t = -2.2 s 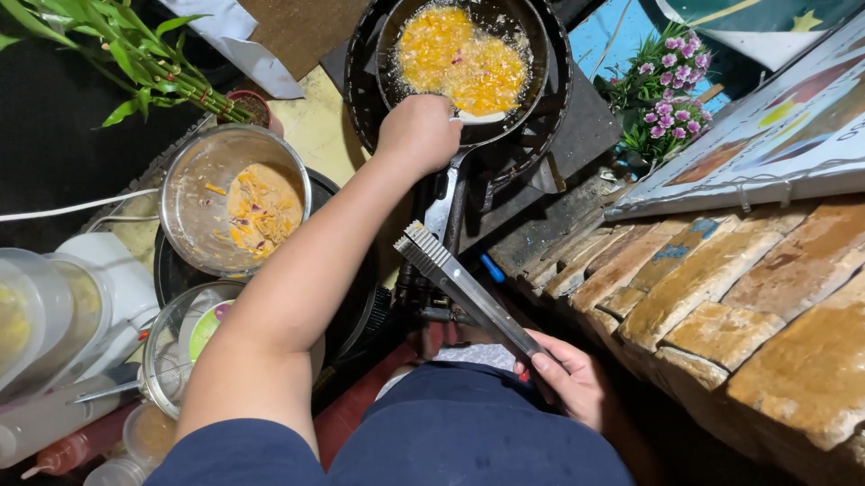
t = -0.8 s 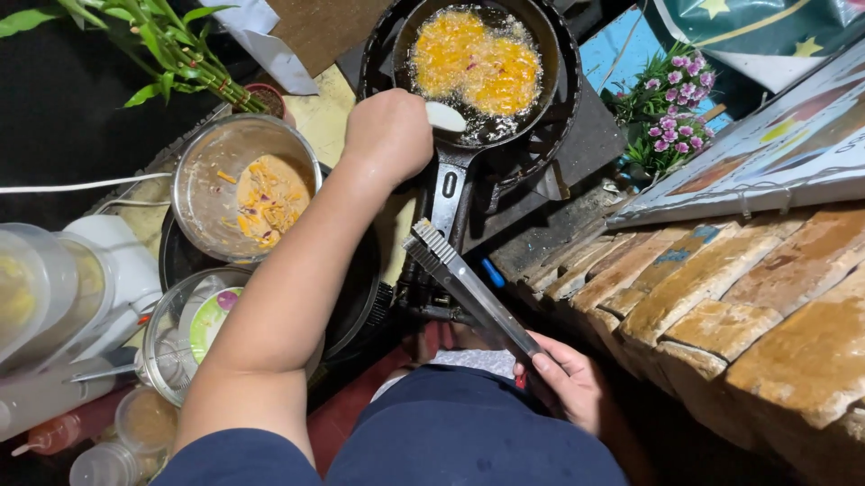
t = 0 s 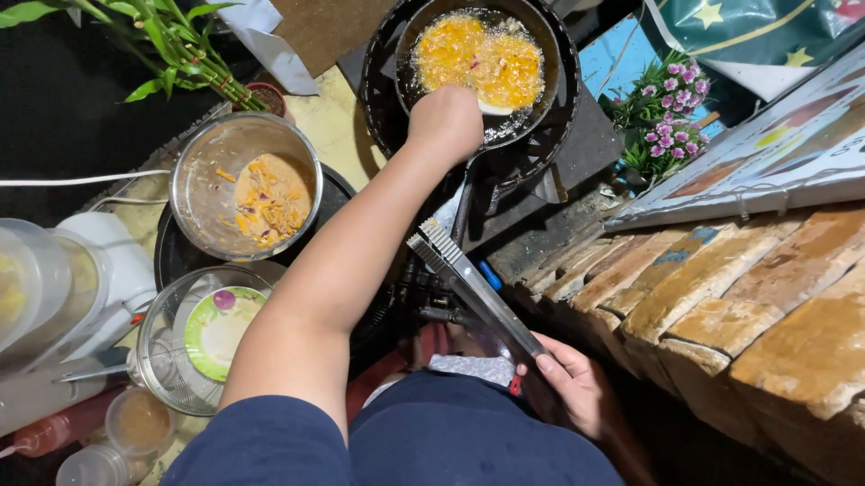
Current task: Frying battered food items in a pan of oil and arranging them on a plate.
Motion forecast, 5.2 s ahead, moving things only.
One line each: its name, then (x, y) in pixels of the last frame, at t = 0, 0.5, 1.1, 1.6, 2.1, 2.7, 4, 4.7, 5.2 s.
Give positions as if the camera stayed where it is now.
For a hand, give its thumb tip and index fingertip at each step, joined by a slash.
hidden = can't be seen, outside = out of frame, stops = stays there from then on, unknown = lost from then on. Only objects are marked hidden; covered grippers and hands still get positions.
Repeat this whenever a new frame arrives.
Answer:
white plastic rice spoon: (487, 107) (420, 111) (375, 117) (133, 244) (104, 324) (110, 370) (141, 369) (137, 375) (132, 364)
metal tongs: (476, 294) (484, 294) (485, 293) (379, 255) (336, 311) (298, 264) (170, 270) stops
small green-rimmed floral plate: (227, 332) (227, 332) (227, 332) (227, 332) (227, 332) (227, 332) (213, 338) stops
left hand: (453, 124)/(464, 128) (377, 139)/(399, 127) (360, 156)/(359, 133) (128, 293)/(128, 265) (104, 383)/(97, 354) (152, 414)/(148, 393) (190, 387)/(176, 390) (187, 385)/(170, 390) (175, 385)/(163, 387)
right hand: (541, 359)/(524, 334) (546, 351)/(525, 330) (540, 361)/(520, 338) (429, 342)/(412, 307) (387, 362)/(381, 322) (330, 358)/(342, 354) (231, 331)/(242, 315) (224, 332)/(234, 322) (222, 333)/(232, 320)

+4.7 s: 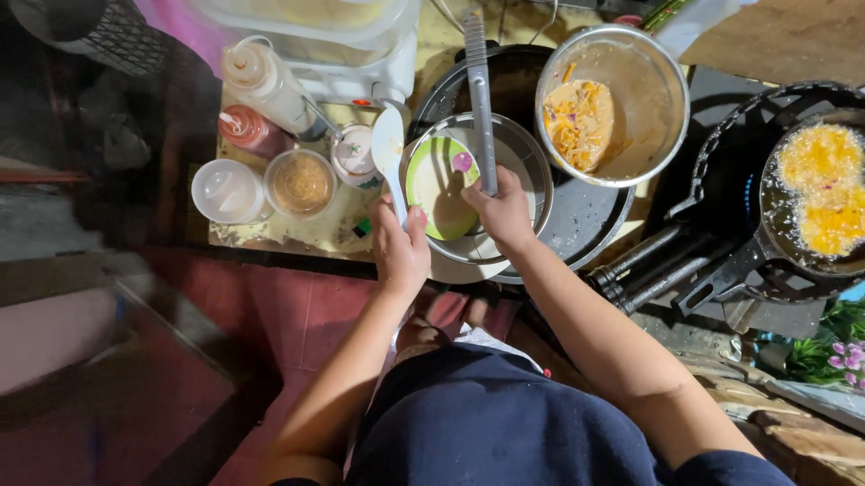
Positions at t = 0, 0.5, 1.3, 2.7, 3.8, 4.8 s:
white plastic rice spoon: (391, 162) (403, 152) (423, 151) (449, 172) (459, 165) (462, 163)
metal tongs: (481, 108) (479, 104) (492, 101) (489, 102) (509, 99) (508, 104)
small green-rimmed floral plate: (446, 186) (450, 188) (460, 193) (466, 207) (463, 206) (465, 200)
left hand: (418, 207)/(398, 197) (413, 200)/(402, 192) (416, 201)/(408, 197) (425, 210)/(421, 187) (434, 198)/(429, 168) (441, 190)/(434, 159)
right hand: (462, 190)/(474, 190) (463, 190)/(476, 188) (473, 182)/(484, 176) (478, 180)/(492, 180) (481, 175)/(486, 171) (478, 183)/(486, 173)

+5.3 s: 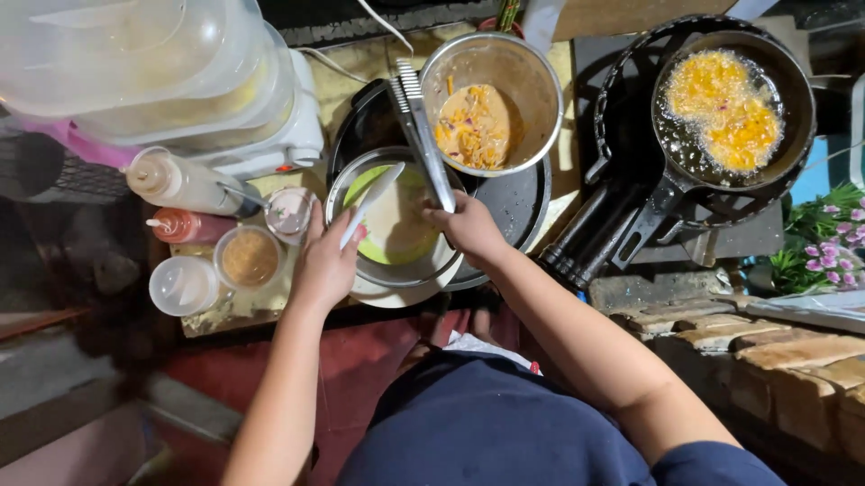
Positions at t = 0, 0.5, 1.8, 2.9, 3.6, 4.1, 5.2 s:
white plastic rice spoon: (370, 200) (341, 188) (254, 169) (213, 195) (364, 158) (554, 193) (584, 250)
metal tongs: (423, 138) (430, 131) (433, 229) (410, 187) (416, 190) stops
small green-rimmed floral plate: (393, 215) (385, 213) (335, 195) (302, 209) (432, 202) (573, 228) (580, 224)
left hand: (356, 234)/(352, 210) (348, 231)/(352, 221) (291, 236)/(290, 209) (262, 253)/(257, 226) (379, 235)/(385, 210) (532, 240)/(519, 245) (555, 284)/(537, 260)
right hand: (423, 211)/(425, 205) (425, 215)/(429, 203) (460, 260)/(477, 242) (443, 236)/(461, 215) (510, 217)/(499, 201) (608, 259)/(592, 241) (578, 257)/(581, 247)

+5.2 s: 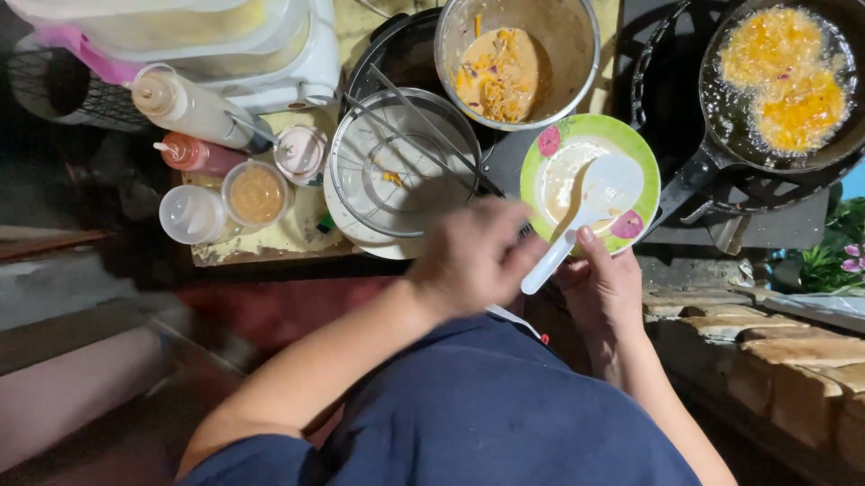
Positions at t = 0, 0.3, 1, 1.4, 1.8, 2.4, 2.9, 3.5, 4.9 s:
white plastic rice spoon: (589, 213) (600, 218) (631, 232) (629, 232) (638, 234) (616, 219) (603, 215) (571, 216) (530, 55)
small green-rimmed floral plate: (589, 185) (599, 193) (632, 208) (630, 207) (638, 208) (616, 196) (606, 192) (566, 195) (412, 133)
small orange fried crumbs: (392, 178) hidden hidden hidden hidden hidden (564, 192) (545, 150) (379, 111)
left hand: (550, 243)/(534, 216) (404, 183)/(403, 178) (395, 182)/(389, 179) (394, 183)/(391, 175) (395, 183)/(390, 180) (390, 184)/(391, 170) (563, 199)/(579, 185) (519, 177)/(529, 174) (375, 154)/(386, 152)
right hand: (581, 220)/(587, 211) (589, 232)/(606, 218) (614, 244)/(637, 235) (614, 243)/(636, 231) (624, 244)/(643, 230) (601, 230)/(621, 221) (586, 229)/(607, 216) (563, 236)/(579, 213) (561, 40)/(572, 65)

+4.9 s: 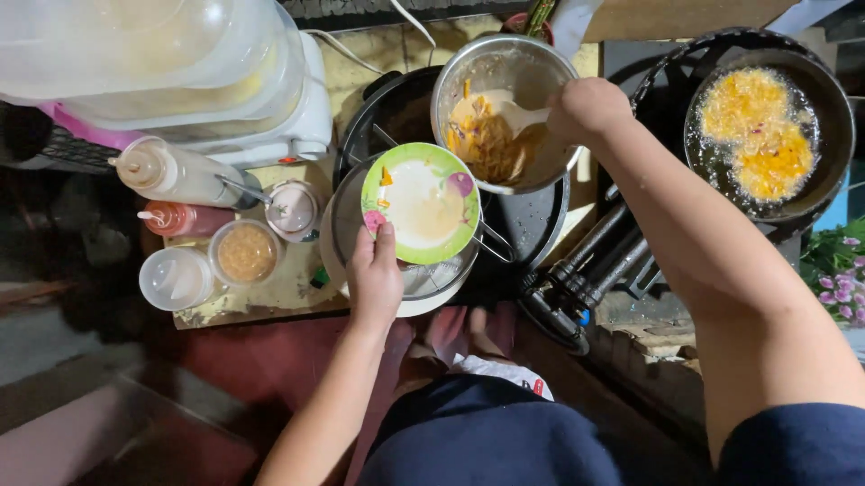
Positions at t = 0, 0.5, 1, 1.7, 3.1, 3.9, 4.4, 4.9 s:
white plastic rice spoon: (527, 117) (513, 129) (508, 134) (545, 110) hidden (509, 137) (537, 108) (538, 94)
small green-rimmed floral plate: (420, 203) (427, 197) (419, 192) (423, 167) (467, 116) (394, 87) (466, 120) (471, 134)
small orange fried crumbs: (385, 181) (393, 175) (383, 170) (383, 146) (431, 92) (349, 70) (431, 92) (438, 103)
left hand: (384, 227)/(393, 220) (390, 220)/(393, 204) (380, 217)/(381, 204) (384, 195)/(388, 178) (420, 128)/(432, 127) (341, 118)/(346, 113) (420, 134)/(426, 124) (423, 146)/(409, 145)
right hand: (557, 105)/(568, 127) (550, 116)/(552, 138) (538, 120)/(532, 132) (594, 110)/(591, 115) (527, 150)/(559, 154) (537, 144)/(533, 134) (581, 116)/(559, 101) (594, 104)/(581, 83)

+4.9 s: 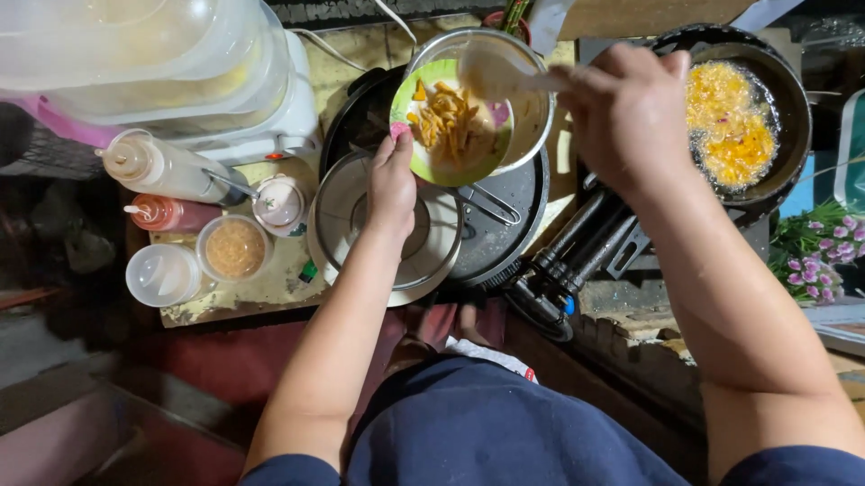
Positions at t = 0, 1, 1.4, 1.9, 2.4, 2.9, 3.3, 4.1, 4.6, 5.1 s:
white plastic rice spoon: (511, 77) (494, 106) (490, 113) (482, 105) (513, 93) (496, 87) (539, 73) (499, 101) (477, 116) (517, 84)
small green-rimmed floral plate: (451, 121) (423, 83) (424, 84) (365, 86) (442, 106) (452, 112) (405, 95) (433, 95) (398, 77) (388, 92)
small orange fried crumbs: (419, 92) (389, 60) (391, 60) (322, 65) (407, 77) (418, 83) (369, 69) (401, 71) (358, 56) hidden
left hand: (405, 133)/(392, 134) (374, 94)/(389, 90) (377, 94)/(391, 90) (319, 108)/(322, 95) (393, 118)/(405, 111) (402, 125)/(396, 120) (354, 110)/(366, 100) (386, 103)/(400, 101) (346, 96)/(363, 95) (341, 113)/(337, 100)
right hand: (563, 86)/(551, 66) (492, 118)/(504, 140) (491, 120)/(483, 124) (519, 113)/(508, 102) (560, 102)/(538, 88) (570, 98)/(533, 86) (582, 85)/(576, 69) (486, 120)/(503, 144) (486, 118)/(493, 117) (569, 95)/(562, 94)

